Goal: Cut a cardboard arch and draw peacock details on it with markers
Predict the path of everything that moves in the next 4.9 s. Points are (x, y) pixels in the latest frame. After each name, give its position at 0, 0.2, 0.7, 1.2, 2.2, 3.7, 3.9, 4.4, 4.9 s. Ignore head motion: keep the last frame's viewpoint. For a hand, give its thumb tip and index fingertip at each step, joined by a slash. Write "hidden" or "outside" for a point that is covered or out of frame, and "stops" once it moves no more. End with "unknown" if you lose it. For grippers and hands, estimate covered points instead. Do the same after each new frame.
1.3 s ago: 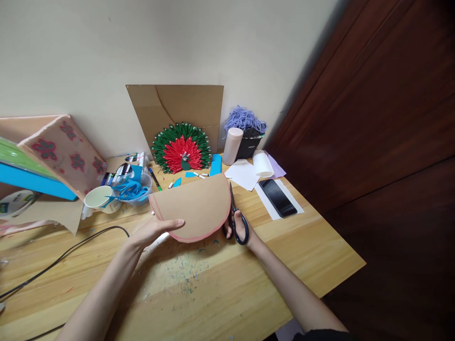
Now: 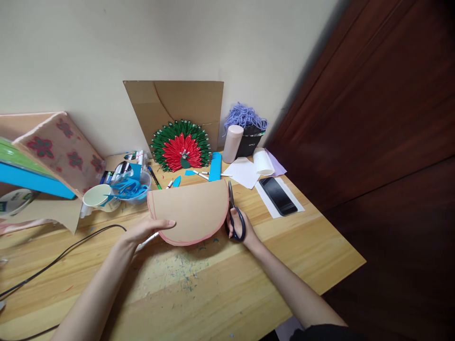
red-edged cardboard arch: (191, 212) (193, 237) (201, 194) (184, 196) (180, 203) (175, 199) (179, 207) (182, 211) (185, 203)
black scissors: (234, 215) (240, 207) (240, 212) (232, 222) (234, 215) (225, 227) (224, 229) (224, 231) (224, 226)
left hand: (172, 223)/(179, 209) (167, 240)/(178, 223) (177, 205)/(183, 203) (159, 197)/(160, 203) (148, 205)/(151, 201) (141, 197)/(144, 195) (148, 200)/(150, 200) (152, 203)/(154, 201) (154, 196)/(155, 191)
right hand: (232, 207)/(228, 219) (241, 200)/(231, 213) (227, 209)/(230, 213) (226, 213)/(222, 222) (241, 210)/(224, 217) (230, 225)/(218, 232) (232, 226)/(217, 238) (227, 230)/(214, 237) (218, 224)/(217, 229)

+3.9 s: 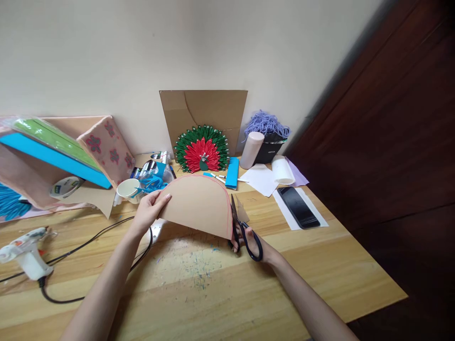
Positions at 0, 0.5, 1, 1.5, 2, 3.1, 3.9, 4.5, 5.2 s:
black scissors: (241, 231) (241, 233) (240, 229) (245, 225) (245, 227) (240, 223) (234, 218) stops
left hand: (172, 195)/(172, 195) (176, 198)/(176, 197) (177, 192)/(177, 188) (184, 198)/(181, 193) (183, 198)/(180, 191) (200, 197)/(194, 189) (195, 192)/(191, 184) (196, 193)/(192, 183) (192, 193)/(188, 183)
right hand: (250, 229)/(232, 240) (245, 233)/(229, 238) (235, 226)/(232, 232) (250, 221)/(236, 232) (251, 223)/(234, 236) (238, 220)/(233, 227) (232, 211)/(229, 223) (245, 217)/(226, 226) (231, 222)/(230, 226)

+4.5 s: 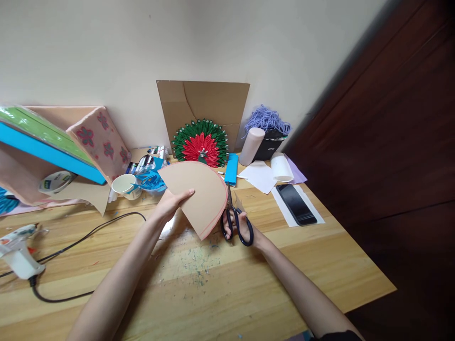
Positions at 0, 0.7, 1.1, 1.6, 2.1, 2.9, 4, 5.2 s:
red-edged cardboard arch: (199, 194) (195, 195) (196, 200) (195, 202) (193, 203) (195, 204) (201, 182) (199, 171)
black scissors: (234, 218) (233, 218) (232, 219) (232, 220) (232, 220) (233, 222) (244, 206) (246, 211)
left hand: (195, 190)/(190, 180) (191, 190)/(186, 180) (192, 193)/(188, 181) (192, 195)/(190, 183) (190, 196)/(188, 182) (191, 197)/(190, 185) (194, 188)/(198, 181) (180, 181)/(181, 183)
right hand: (245, 214)/(225, 223) (231, 219)/(229, 223) (229, 216)/(227, 223) (243, 219)/(226, 227) (224, 221)/(228, 225) (237, 223)/(225, 226) (233, 205)/(234, 206) (261, 204)/(234, 211)

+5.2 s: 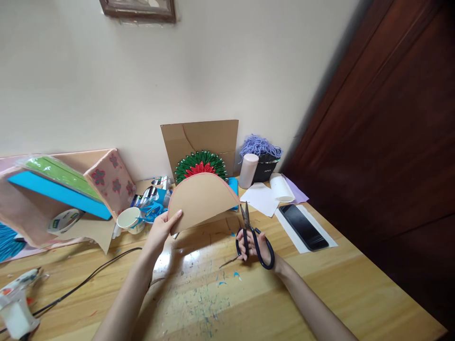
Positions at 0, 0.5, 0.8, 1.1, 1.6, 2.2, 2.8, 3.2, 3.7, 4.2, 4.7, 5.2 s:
red-edged cardboard arch: (201, 200) (201, 207) (169, 197) (174, 200) (171, 191) (208, 223) (203, 223) (201, 225) (205, 247) (193, 219) (192, 214) (220, 228)
black scissors: (250, 240) (249, 240) (261, 229) (263, 238) (267, 238) (267, 238) (267, 238) (267, 238) (264, 244) (277, 292) stops
pointed cardboard offcut: (240, 238) (240, 238) (240, 238) (240, 238) (240, 238) (240, 238) (240, 238) (240, 238) (240, 238) (246, 275) (243, 242) hidden
left hand: (183, 212)/(184, 213) (184, 217)/(184, 215) (154, 208)/(156, 209) (145, 204)/(153, 206) (136, 204)/(147, 199) (186, 239)/(188, 226) (175, 237)/(177, 228) (178, 237)/(175, 229) (173, 234)/(172, 227) (167, 233)/(166, 232) (171, 236)/(171, 231) (188, 243)/(196, 231)
right hand: (264, 231)/(239, 239) (260, 229)/(238, 239) (255, 228)/(261, 234) (262, 235)/(265, 233) (234, 253)/(225, 253) (235, 227)/(231, 221) (233, 227)/(228, 216) (234, 228)/(228, 218) (264, 235)/(269, 228) (246, 259)/(245, 239) (242, 232)/(243, 223) (249, 233)/(247, 225)

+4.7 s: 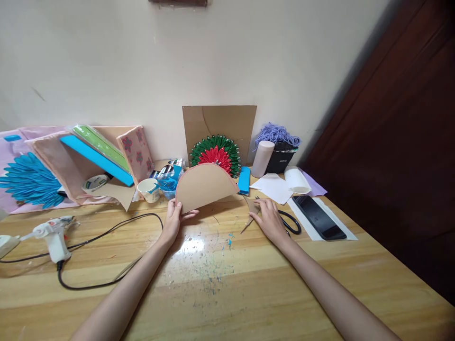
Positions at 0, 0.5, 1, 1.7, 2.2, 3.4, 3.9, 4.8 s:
red-edged cardboard arch: (203, 187) (229, 201) (231, 202) (219, 200) (210, 196) (217, 199) (215, 195) (211, 196)
black scissors: (284, 219) (284, 219) (284, 219) (275, 217) (285, 202) (276, 214) (276, 214) (273, 217)
left hand: (183, 202)/(183, 200) (198, 208)/(205, 202) (203, 214)/(208, 213) (202, 212)/(204, 206) (198, 208)/(197, 201) (201, 210)/(202, 204) (197, 205)/(197, 198) (191, 202)/(191, 195)
right hand: (251, 211)/(253, 204) (258, 208)/(256, 204) (258, 211)/(256, 205) (277, 220)/(280, 216) (271, 206)/(273, 215) (274, 215)/(253, 225) (261, 216)/(256, 226) (256, 224)/(257, 230)

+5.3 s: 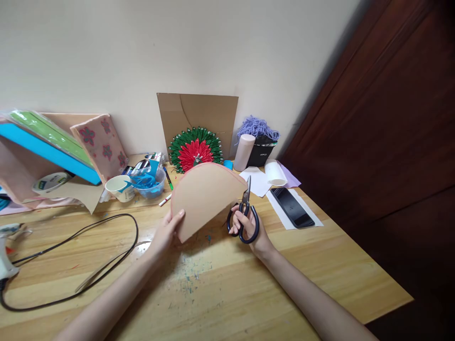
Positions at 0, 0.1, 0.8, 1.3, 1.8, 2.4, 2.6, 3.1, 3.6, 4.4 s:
red-edged cardboard arch: (203, 196) (211, 197) (183, 195) (174, 194) (175, 206) (173, 203) (171, 198) (169, 184) (208, 210) (190, 185)
black scissors: (245, 214) (250, 214) (228, 231) (236, 223) (230, 237) (230, 237) (231, 236) (229, 239) (241, 228) (216, 255)
left hand: (185, 210)/(188, 204) (195, 219)/(199, 216) (198, 216)/(193, 208) (198, 215)/(206, 223) (206, 225)/(219, 231) (206, 224)/(217, 232) (201, 220)/(212, 231) (176, 204)/(176, 216) (191, 217)/(192, 224) (173, 196)/(173, 201)
right hand: (237, 209)/(234, 210) (239, 208)/(239, 208) (221, 221)/(219, 230) (240, 209)/(222, 223) (234, 226)/(209, 233) (231, 230)/(221, 242) (231, 231)/(222, 238) (246, 233)/(218, 242) (222, 223)/(225, 229) (210, 258)/(206, 263)

